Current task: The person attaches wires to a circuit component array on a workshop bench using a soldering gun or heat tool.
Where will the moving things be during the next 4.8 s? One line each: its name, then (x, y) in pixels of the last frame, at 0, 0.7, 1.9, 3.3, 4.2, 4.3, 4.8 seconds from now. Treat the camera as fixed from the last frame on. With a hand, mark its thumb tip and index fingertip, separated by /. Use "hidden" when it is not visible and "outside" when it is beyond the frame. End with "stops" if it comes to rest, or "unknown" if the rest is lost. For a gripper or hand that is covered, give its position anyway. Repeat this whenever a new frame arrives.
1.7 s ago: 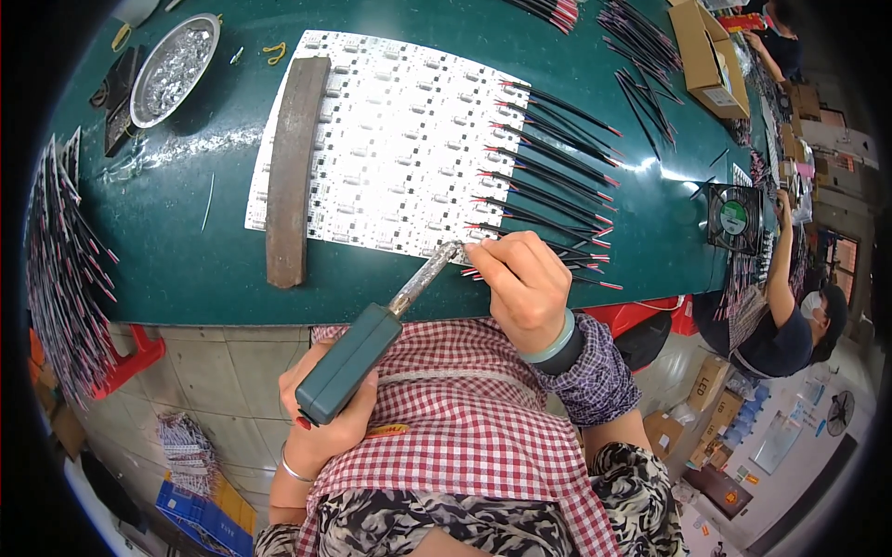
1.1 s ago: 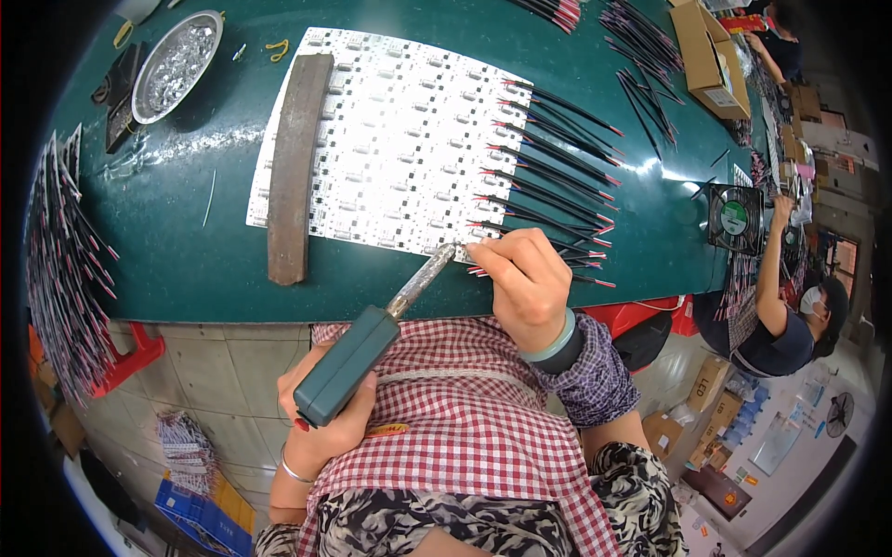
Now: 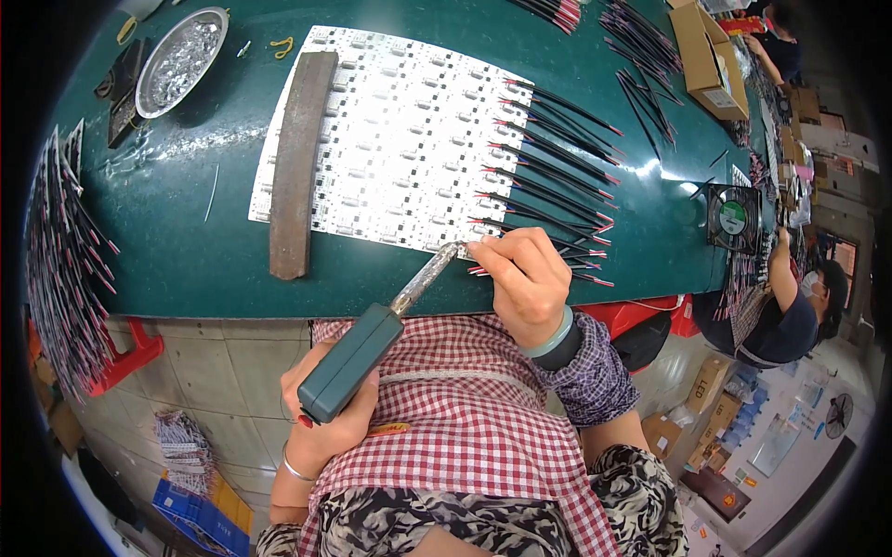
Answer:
dark green soldering gun: (367, 347) (365, 351) (268, 294) (258, 247) (170, 242) (192, 216) (340, 160)
bunch of black wires with red and blue tips: (645, 107) (645, 107) (645, 107) (712, 133) (633, 90) (620, 79) (566, 124)
left hand: (368, 377)/(363, 356) (366, 382)/(361, 363) (307, 332)/(266, 289) (306, 286)/(284, 250) (240, 290)/(173, 230) (266, 278)/(198, 202) (369, 215)/(335, 159)

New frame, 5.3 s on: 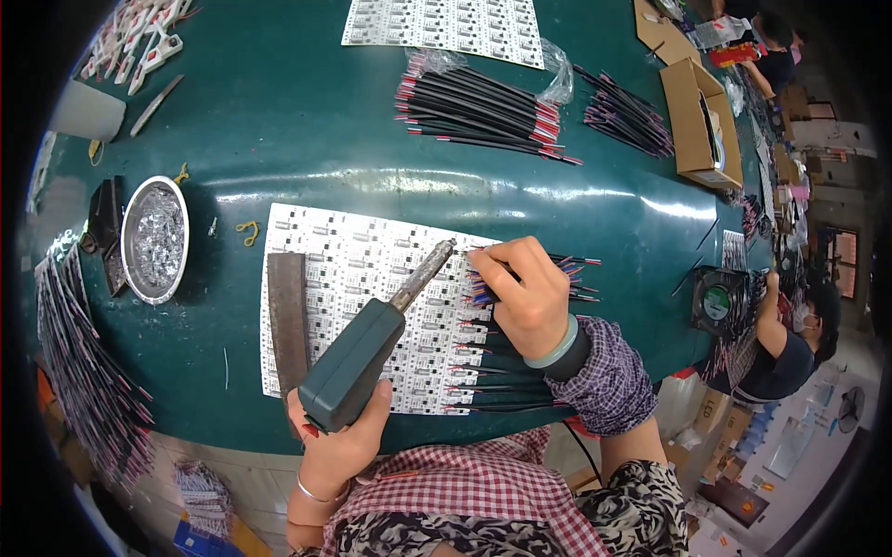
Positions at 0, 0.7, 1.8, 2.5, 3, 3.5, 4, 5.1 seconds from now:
dark green soldering gun: (367, 348) (382, 350) (344, 364) (360, 367) (382, 373) (371, 379) (382, 380) (362, 390)
bunch of black wires with red and blue tips: (534, 281) (532, 283) (527, 286) (523, 310) (523, 312) (522, 315) (520, 317) (515, 343)
left hand: (384, 388)/(359, 357) (389, 382)/(381, 363) (375, 403)/(355, 372) (378, 404)/(364, 384) (389, 403)/(379, 388) (381, 411)/(374, 390) (386, 410)/(378, 397) (383, 420)/(370, 406)
right hand: (508, 285)/(477, 252) (507, 288)/(476, 251) (504, 281)/(477, 254) (506, 308)/(476, 271) (503, 306)/(474, 272) (503, 305)/(473, 274) (500, 305)/(472, 276) (507, 327)/(469, 295)

